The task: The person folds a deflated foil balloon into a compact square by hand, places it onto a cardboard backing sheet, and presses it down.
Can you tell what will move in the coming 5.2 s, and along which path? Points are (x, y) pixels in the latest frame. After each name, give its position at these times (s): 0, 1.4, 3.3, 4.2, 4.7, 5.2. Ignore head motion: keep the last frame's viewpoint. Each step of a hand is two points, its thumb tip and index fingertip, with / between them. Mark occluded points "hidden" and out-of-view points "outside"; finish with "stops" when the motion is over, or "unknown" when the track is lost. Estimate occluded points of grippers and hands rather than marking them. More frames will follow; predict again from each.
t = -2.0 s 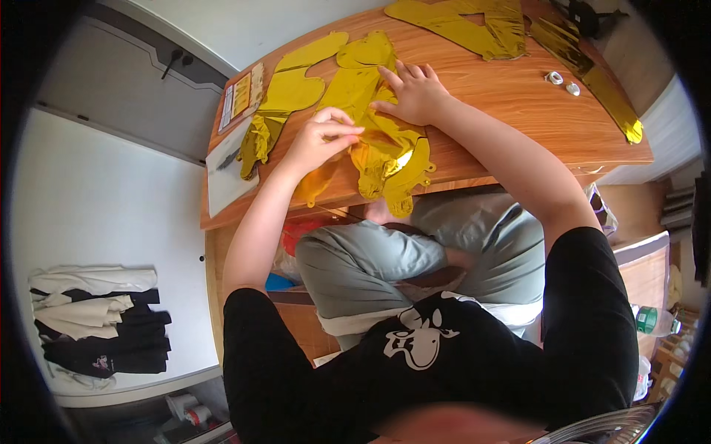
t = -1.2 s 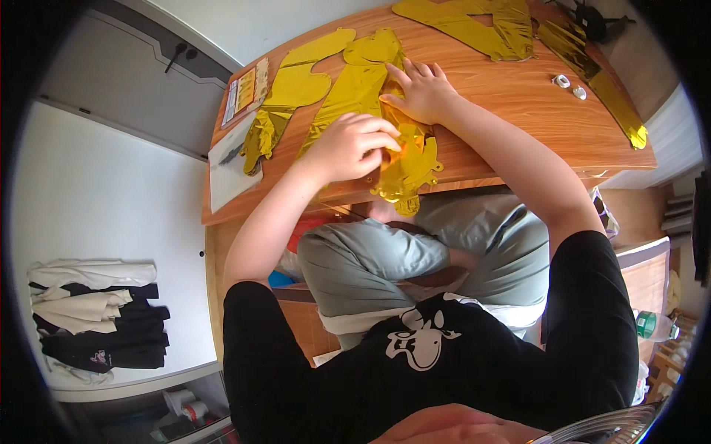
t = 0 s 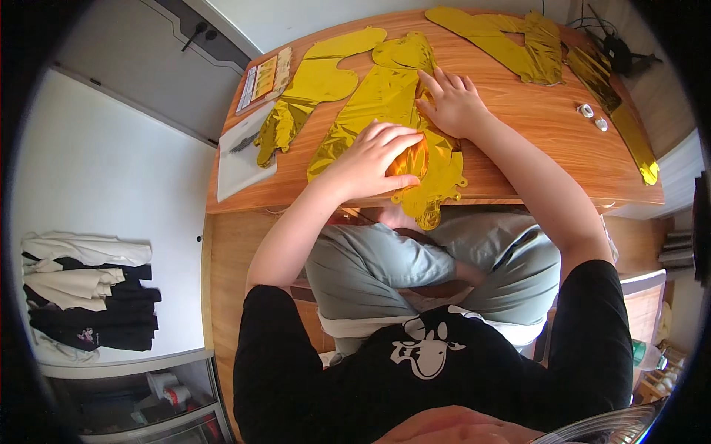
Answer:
gold foil letter balloon: (403, 130) (408, 132) (398, 130) (413, 128) (418, 128) (424, 125)
left hand: (412, 181)/(419, 136) (397, 182)/(425, 102) (309, 203)/(318, 219) (389, 147)/(390, 135) (389, 101)/(384, 78) (398, 116)/(395, 82)

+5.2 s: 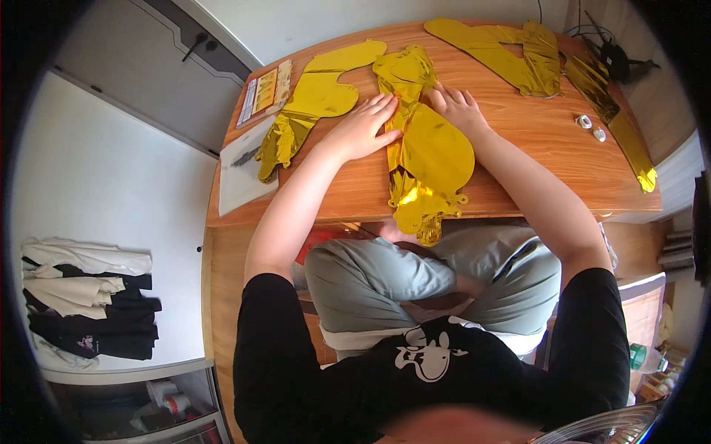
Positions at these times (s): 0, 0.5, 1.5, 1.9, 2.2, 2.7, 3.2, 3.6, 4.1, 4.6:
left hand: (396, 132)/(393, 98) (399, 137)/(394, 103) (395, 138)/(401, 101) (404, 138)/(398, 100) (393, 126)/(397, 99) (384, 115)/(383, 86) (382, 113)/(370, 70) (414, 128)/(416, 97) (419, 137)/(416, 100) (424, 136)/(417, 100)
right hand: (430, 123)/(428, 93) (434, 110)/(429, 97) (417, 169)/(395, 159) (416, 182)/(391, 172) (413, 186)/(390, 177) (410, 188)/(395, 178) (411, 187)/(389, 179) (410, 186)/(390, 177) (423, 134)/(425, 130) (434, 120)/(433, 113)

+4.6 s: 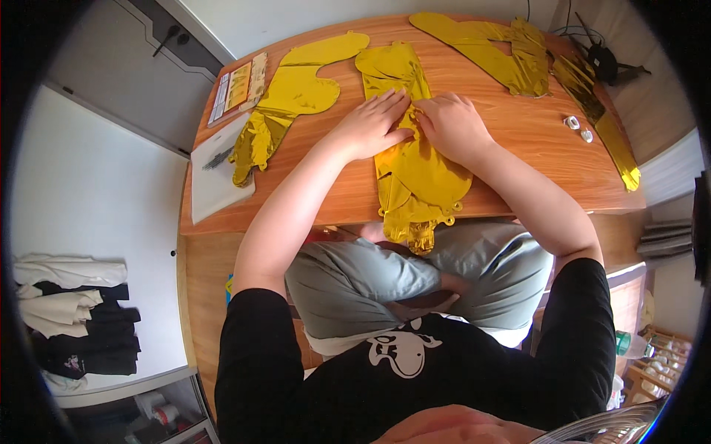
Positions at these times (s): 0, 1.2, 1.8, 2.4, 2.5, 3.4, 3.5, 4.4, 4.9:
gold foil letter balloon: (411, 142) (409, 143) (409, 142) (411, 141) (410, 142) (412, 142) (413, 144) (417, 173) (413, 180)
left hand: (411, 133)/(404, 95) (410, 129)/(409, 94) (418, 150)/(408, 89) (418, 156)/(409, 90) unknown
right hand: (422, 117)/(421, 109) (420, 159)/(412, 146) (431, 168)/(422, 159) (432, 180)/(425, 127) (435, 186)/(424, 122) (454, 181)/(437, 138) (465, 167)/(449, 151) (459, 218)/(433, 196) (454, 223)/(433, 205)

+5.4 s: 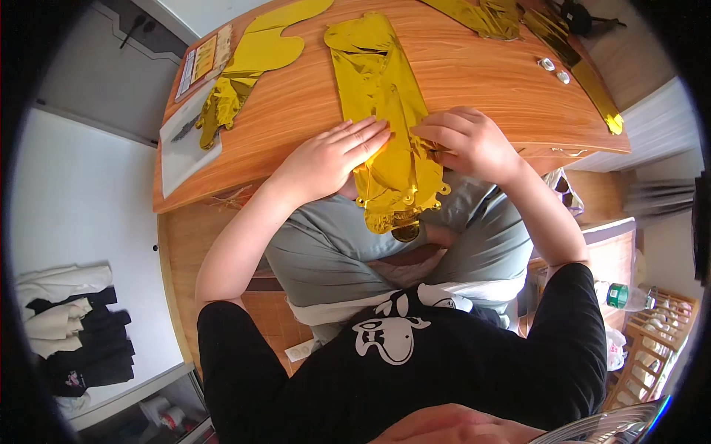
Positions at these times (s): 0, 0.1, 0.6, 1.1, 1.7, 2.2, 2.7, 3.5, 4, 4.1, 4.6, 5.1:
gold foil letter balloon: (386, 120) (386, 120) (385, 120) (385, 118) (384, 103) (377, 77) (377, 78) (379, 80) (383, 108) (384, 106) (376, 77) (377, 76)
left hand: (358, 158)/(385, 130) (361, 167)/(386, 130) (357, 177)/(386, 131) (356, 154)/(385, 134) (371, 154)/(384, 130) (364, 122)/(336, 83) (366, 125)/(333, 81) (358, 136)/(332, 95) (345, 163)/(356, 145) (343, 154)/(349, 133) (363, 120)/(334, 85) (388, 165)/(380, 128)
right hand: (439, 154)/(418, 133) (441, 151)/(419, 132) (445, 156)/(423, 138) (436, 162)/(413, 143) (428, 134)/(408, 117) (398, 103)/(392, 100) (397, 99)/(395, 98) (411, 135)/(414, 118) (429, 154)/(407, 131) (422, 140)/(405, 117) (397, 108)/(400, 107) (397, 108)/(404, 110)

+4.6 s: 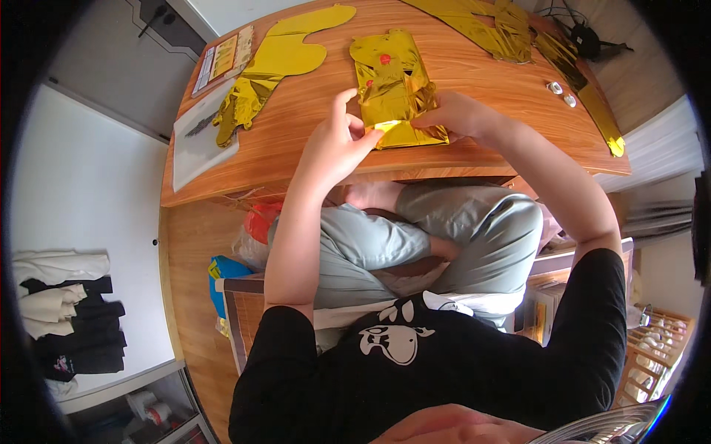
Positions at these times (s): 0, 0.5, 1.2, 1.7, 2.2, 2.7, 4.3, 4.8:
gold foil letter balloon: (396, 91) (397, 90) (396, 89) (399, 91) (400, 92) (399, 93) (407, 108) (407, 110)
left hand: (380, 131)/(354, 96) (401, 177)/(397, 140) (399, 176)/(397, 145) (402, 177)/(402, 149) (402, 178)/(402, 148) (397, 173)/(403, 147) (370, 176)/(369, 173) (378, 183)/(371, 165)
right hand: (413, 122)/(415, 121) (412, 122)/(418, 125) (444, 134)/(443, 111) (443, 144)/(447, 111) (454, 149)/(458, 145) (447, 148)/(456, 147) (456, 173)/(459, 169) (459, 178)/(463, 166)

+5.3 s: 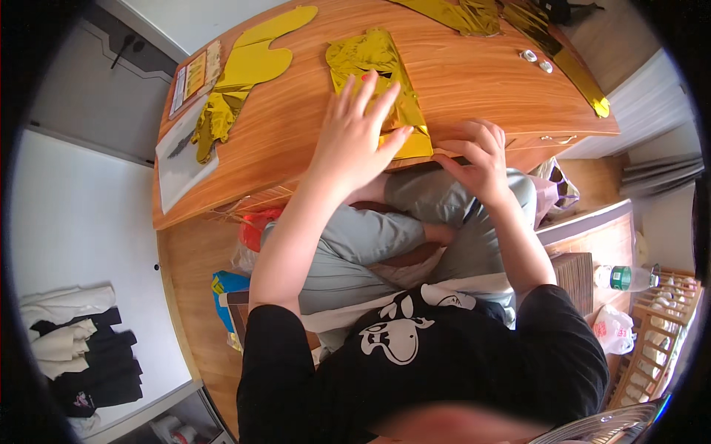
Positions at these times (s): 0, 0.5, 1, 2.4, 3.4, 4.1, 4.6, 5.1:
gold foil letter balloon: (375, 95) (377, 95) (377, 95) (375, 96) (370, 107) (373, 114) (374, 115) (373, 102)
right hand: (439, 161)/(443, 144) (436, 155)/(437, 146) (439, 164)/(437, 153) (443, 167)/(429, 138) (432, 155)/(400, 116) (421, 143)/(400, 120) (426, 147)/(405, 126) (425, 137)/(414, 120)

